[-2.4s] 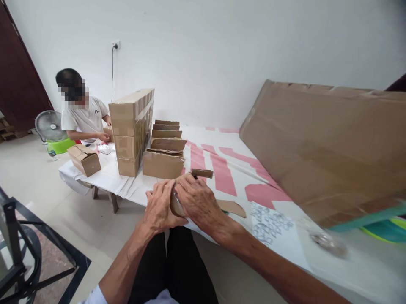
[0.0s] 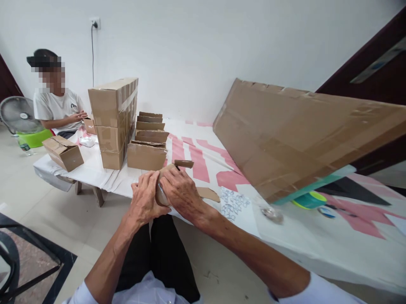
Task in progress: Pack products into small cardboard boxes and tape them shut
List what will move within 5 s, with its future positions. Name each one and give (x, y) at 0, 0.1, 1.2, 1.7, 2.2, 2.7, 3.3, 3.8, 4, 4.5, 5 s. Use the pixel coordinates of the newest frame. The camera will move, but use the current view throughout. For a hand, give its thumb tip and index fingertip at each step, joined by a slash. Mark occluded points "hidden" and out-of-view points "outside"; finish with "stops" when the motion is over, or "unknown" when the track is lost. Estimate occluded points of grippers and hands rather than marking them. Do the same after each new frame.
small open cardboard box: (170, 184) (170, 184) (168, 184) (154, 178) (142, 179) (140, 179) (141, 178) (140, 179) (141, 179) (139, 180) (148, 184)
yellow snack box: hidden hidden hidden (169, 178) (148, 177) (146, 176) (148, 177) (148, 177) (148, 178) (146, 178) (154, 184)
left hand: (168, 208)/(161, 172) (168, 208)/(161, 172) (164, 207)/(159, 170) (146, 197)/(135, 168) (139, 198)/(127, 170) (139, 196)/(127, 173) (141, 196)/(129, 174) stops
right hand: (164, 181)/(159, 181) (164, 181)/(159, 181) (176, 180)/(177, 187) (245, 181)/(244, 187) (257, 198)/(255, 200) (265, 199)/(259, 200) (258, 197)/(252, 199) (256, 198)/(252, 196) (256, 198)/(251, 197) (254, 199)/(249, 200) (259, 204)/(249, 202)

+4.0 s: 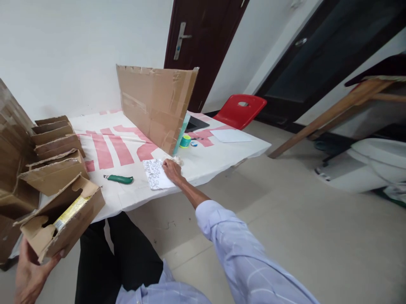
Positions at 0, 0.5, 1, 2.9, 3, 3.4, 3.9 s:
small open cardboard box: (63, 220) (63, 222) (77, 218) (91, 221) (94, 221) (91, 211) (77, 221)
yellow snack box: (71, 213) (71, 213) (81, 215) (83, 221) (73, 218) (68, 189) (39, 198)
left hand: (65, 247)/(43, 225) (64, 245)/(43, 226) (65, 249)/(46, 224) (72, 255)/(57, 217) (70, 249)/(55, 214) (61, 241)/(43, 209) (13, 211)/(15, 193)
right hand: (165, 166)/(163, 166) (164, 167)/(162, 169) (167, 170)/(162, 172) (94, 218)/(88, 215) (89, 212)/(77, 205) (73, 181)/(69, 166) (51, 176)/(55, 158)

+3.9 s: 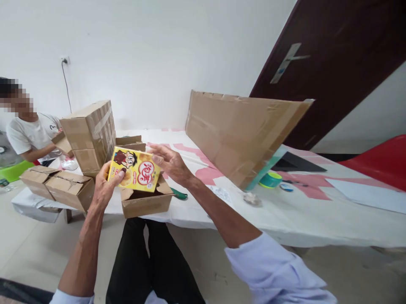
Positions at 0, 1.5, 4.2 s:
yellow snack box: (134, 170) (105, 147) (137, 141)
left hand: (125, 170)/(120, 162) (107, 160)/(100, 154) (136, 176)/(135, 179)
right hand: (150, 158)/(147, 148) (151, 168)/(155, 156) (153, 148)/(151, 149)

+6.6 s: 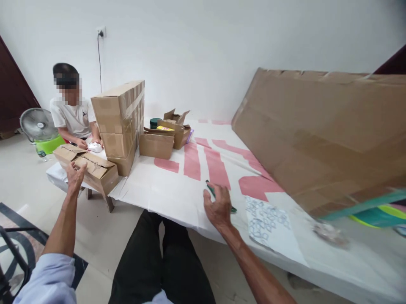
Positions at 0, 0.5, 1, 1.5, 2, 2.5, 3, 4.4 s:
small taped cardboard box: (96, 171) (98, 173) (130, 188) (156, 193) (160, 195) (173, 194) (168, 192) (172, 190)
small white sticker: hidden hidden hidden hidden hidden (150, 189) (148, 187) (166, 179)
left hand: (86, 163)/(75, 162) (89, 166)/(78, 163) (119, 182)/(106, 173) (138, 198)/(134, 173) (143, 208)/(137, 176) (155, 215)/(147, 177) (154, 212)/(147, 177) (167, 213)/(161, 175)

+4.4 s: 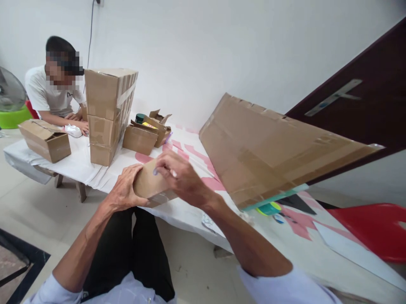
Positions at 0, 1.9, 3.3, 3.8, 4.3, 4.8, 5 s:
small taped cardboard box: (154, 183) (133, 179) (139, 188) (138, 189) (138, 190) (139, 186) (138, 186)
green utility knife: (188, 189) (188, 189) (187, 177) (147, 173) (137, 174) (187, 170) (179, 186)
left hand: (149, 203)/(148, 168) (125, 195)/(119, 165) (124, 189)/(120, 175) (124, 191)/(120, 174) (124, 191)/(121, 175) (122, 191)/(121, 169) (122, 191)/(121, 169)
right hand: (160, 166)/(159, 174) (227, 207)/(223, 207) (189, 181)/(185, 178) (145, 173)/(141, 174) (136, 174)/(139, 175) (183, 171)/(181, 172) (181, 189)/(179, 186)

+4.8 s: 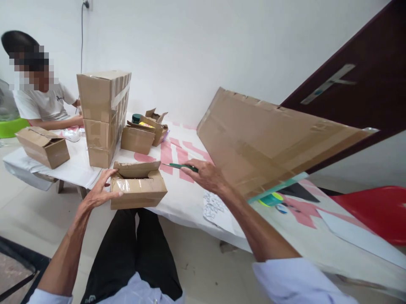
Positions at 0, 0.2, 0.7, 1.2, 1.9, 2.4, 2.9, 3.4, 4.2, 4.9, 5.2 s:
green utility knife: (184, 167) (179, 184) hidden hidden (181, 198) stops
left hand: (122, 193)/(119, 172) (122, 193)/(119, 171) (124, 199)/(120, 168) (117, 182)/(119, 170) (123, 202)/(120, 168) (123, 192)/(120, 168) (117, 188)/(121, 176) (125, 191)/(129, 192) (124, 188)/(123, 195) (123, 187)/(120, 196) (122, 183)/(112, 193)
right hand: (181, 169)/(179, 170) (180, 187)/(179, 183) (149, 179)/(145, 175) (149, 187)/(149, 189) (146, 206)/(147, 203) (142, 204)/(139, 195) (127, 198)/(125, 200) (126, 188)/(124, 192) (125, 181)/(121, 188) (126, 187)/(120, 188) (128, 197)/(122, 201)

